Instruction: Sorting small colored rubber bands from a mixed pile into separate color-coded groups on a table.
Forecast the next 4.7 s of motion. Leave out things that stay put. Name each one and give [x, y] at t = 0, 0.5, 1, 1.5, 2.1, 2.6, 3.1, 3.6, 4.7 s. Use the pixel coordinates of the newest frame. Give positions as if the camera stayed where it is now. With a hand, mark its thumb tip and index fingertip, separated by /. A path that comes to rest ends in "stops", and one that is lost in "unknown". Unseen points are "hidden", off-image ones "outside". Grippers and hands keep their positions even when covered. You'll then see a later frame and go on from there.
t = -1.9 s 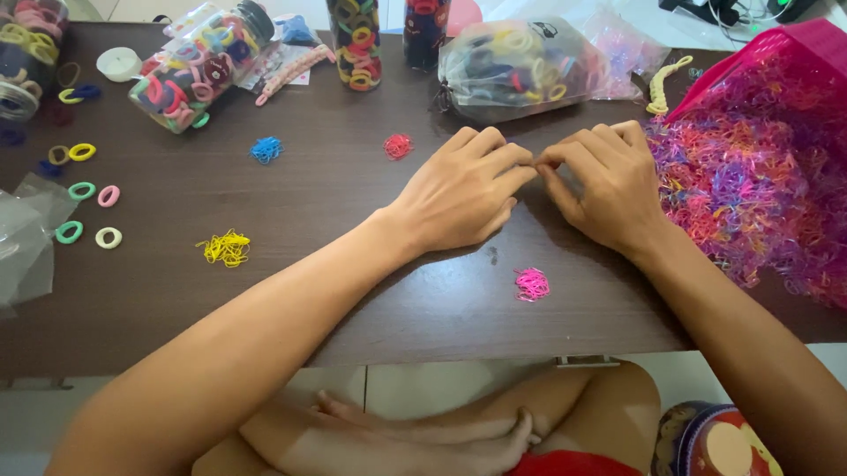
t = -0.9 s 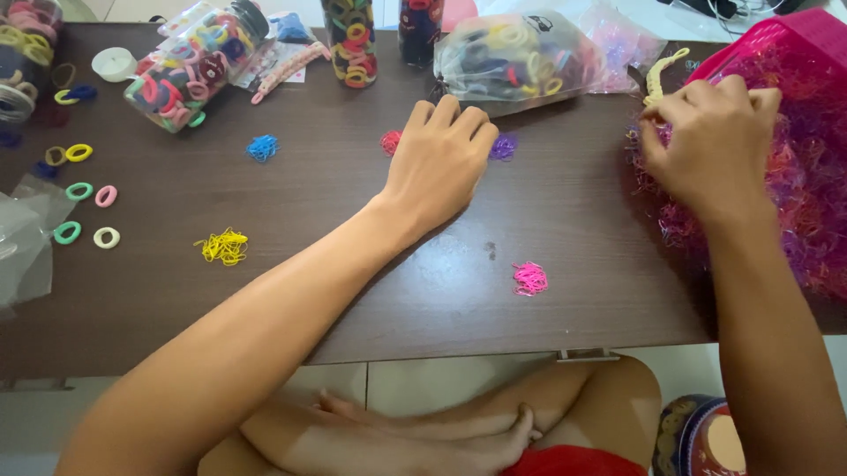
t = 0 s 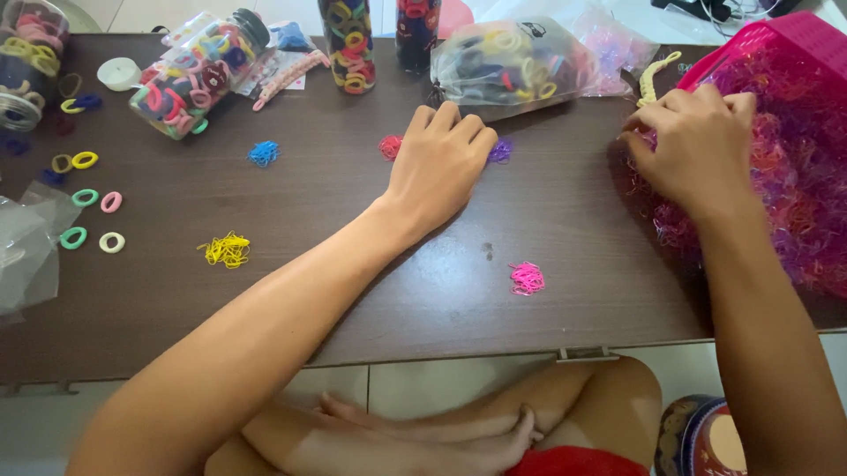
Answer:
small yellow rubber band: hidden [604, 134] [532, 170] [529, 176] [382, 197] [247, 217] [223, 235] hidden hidden
left hand: [472, 146]/[477, 142] [483, 148]/[483, 136] [524, 173]/[512, 157] [526, 169]/[510, 165] [470, 84]/[467, 88] [234, 212]/[229, 206] [182, 256]/[217, 224] [237, 265]/[241, 250] [500, 210]/[494, 200]
right hand: [631, 130]/[639, 120] [611, 127]/[621, 121] [543, 167]/[545, 168] [537, 172]/[541, 171] [540, 177]/[540, 161] [540, 182]/[541, 170] [538, 180]/[542, 174] [540, 177]/[542, 170] [647, 168]/[639, 162]

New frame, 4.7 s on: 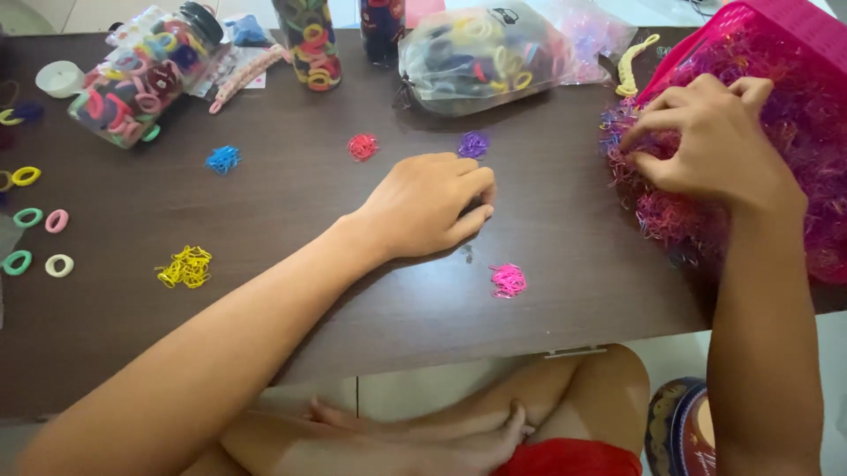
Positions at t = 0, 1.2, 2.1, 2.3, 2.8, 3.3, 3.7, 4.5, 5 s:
small blue rubber band: hidden hidden hidden hidden hidden hidden hidden [556, 137] [504, 191]
left hand: [483, 209]/[477, 199] [484, 211]/[479, 202] [525, 304]/[507, 256] [524, 282]/[512, 264] [538, 273]/[507, 247] [506, 236]/[474, 227] [506, 238]/[476, 225] [495, 208]/[486, 189] [496, 186]/[487, 183]
right hand: [637, 157]/[629, 150] [570, 206]/[565, 202] [568, 157]/[568, 157] [587, 142]/[586, 142] [671, 85]/[659, 92] [612, 134]/[613, 126] [606, 135]/[613, 121] [563, 138]/[564, 121] [514, 185]/[512, 182]

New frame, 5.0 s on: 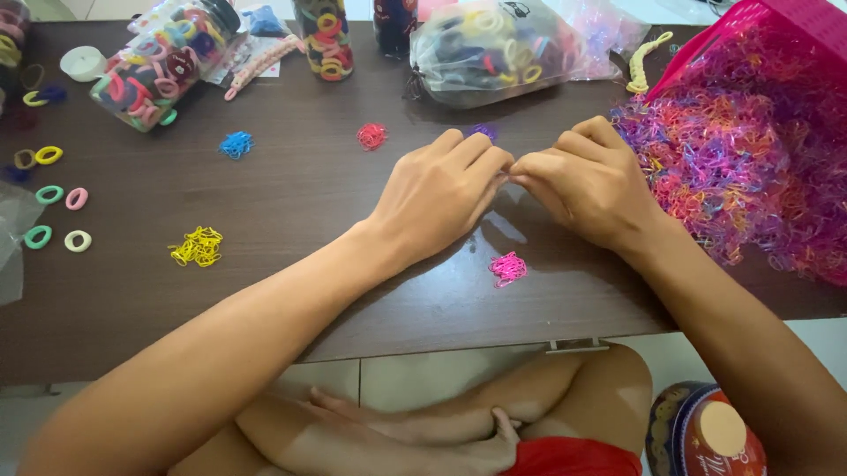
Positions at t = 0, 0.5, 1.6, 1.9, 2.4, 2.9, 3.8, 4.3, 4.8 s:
left hand: [502, 171]/[492, 168] [266, 70]/[246, 57] [476, 174]/[462, 180] [481, 183]/[464, 184] [478, 183]/[459, 184] [483, 187]/[477, 171] [482, 196]/[482, 173] [485, 197]/[478, 181] [497, 188]/[491, 179]
right hand: [519, 170]/[517, 167] [522, 165]/[520, 130] [649, 96]/[644, 90] [622, 131]/[624, 114] [622, 125]/[627, 110] [576, 141]/[574, 137] [611, 127]/[614, 115] [558, 151]/[565, 146] [512, 172]/[517, 170]

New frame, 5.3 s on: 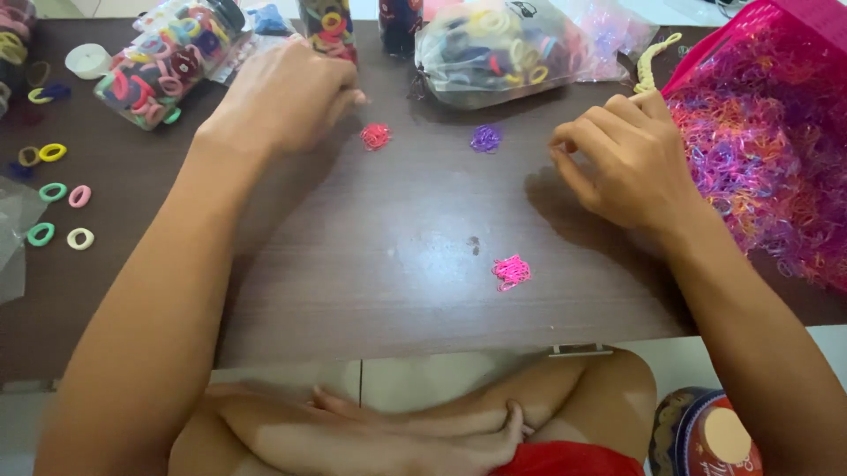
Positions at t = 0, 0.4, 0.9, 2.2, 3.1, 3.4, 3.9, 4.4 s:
small red rubber band: [365, 102] [365, 121] hidden hidden hidden hidden hidden hidden
small purple rubber band: [600, 154] [600, 154] [600, 154] [544, 166] hidden hidden hidden hidden
left hand: [353, 97]/[332, 94] [352, 108]/[337, 114] [394, 121]/[383, 108] [468, 159]/[474, 143] [484, 178]/[483, 134] [484, 178]/[483, 133] [494, 179]/[500, 159] [489, 196]/[484, 187]
right hand: [560, 136]/[562, 145] [574, 126]/[576, 121] [648, 96]/[648, 92] [552, 153]/[553, 151] [529, 157]/[538, 149] [533, 161]/[543, 147] [626, 86]/[628, 87] [607, 131]/[616, 117]

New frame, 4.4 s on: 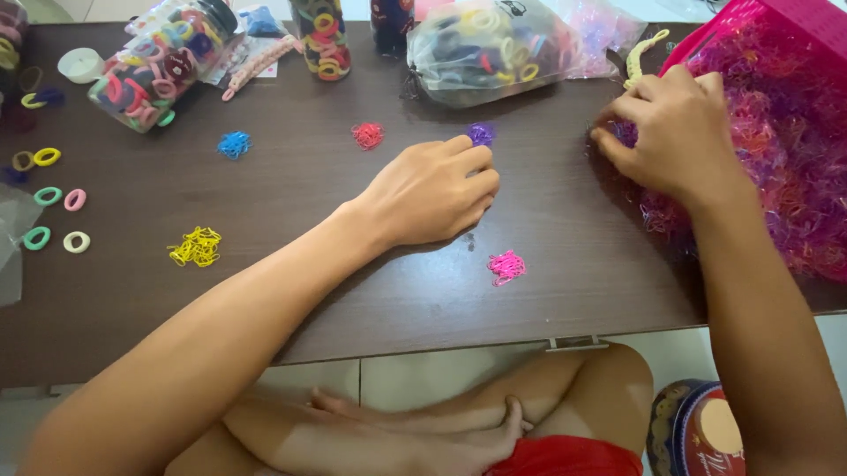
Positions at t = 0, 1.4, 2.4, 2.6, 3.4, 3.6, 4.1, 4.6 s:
small yellow rubber band: hidden hidden hidden hidden [520, 165] [516, 170] [472, 127] [171, 230]
left hand: [485, 195]/[479, 187] [486, 192]/[480, 185] [485, 192]/[478, 187] [484, 193]/[478, 188] [486, 198]/[505, 171] [488, 198]/[504, 178] [456, 132]/[445, 138] [157, 228]/[161, 236]
right hand: [599, 130]/[608, 116] [617, 114]/[621, 110] [620, 102]/[617, 106] [619, 103]/[616, 102] [533, 158]/[535, 142] [526, 158]/[528, 149] [540, 149]/[537, 141] [546, 137]/[538, 131]

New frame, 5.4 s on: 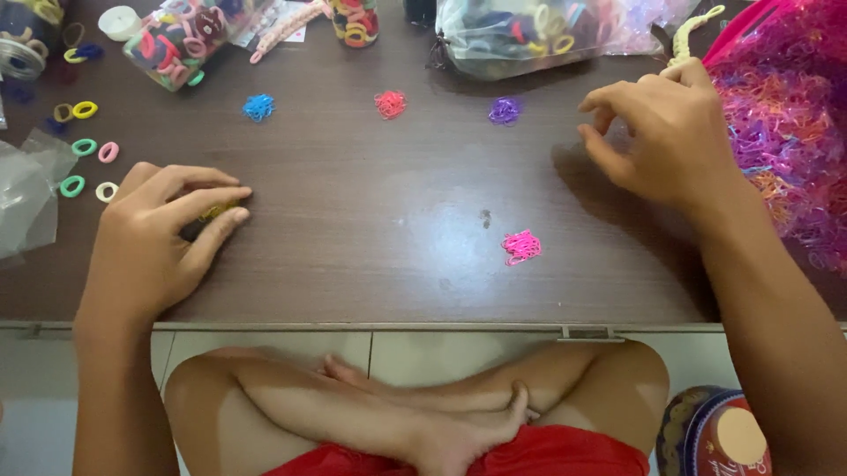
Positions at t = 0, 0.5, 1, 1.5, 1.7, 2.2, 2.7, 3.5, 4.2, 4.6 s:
small pink rubber band: hidden hidden hidden hidden hidden hidden [534, 170] [532, 236] hidden hidden
left hand: [238, 216]/[245, 195] [231, 201]/[227, 182] [466, 170]/[470, 153] [510, 177]/[512, 167] [508, 178]/[513, 168] [514, 172]/[521, 147] [524, 169]/[518, 162] [515, 233]/[517, 232] [536, 258]/[533, 251] [538, 256]/[543, 247]
right hand: [592, 117]/[588, 106] [673, 64]/[664, 64] [670, 102]/[662, 98] [658, 116]/[669, 105] [659, 112]/[662, 107] [601, 146]/[597, 138] [550, 158]/[553, 167] [608, 115]/[611, 106] [660, 78]/[655, 72] [680, 109]/[666, 102]

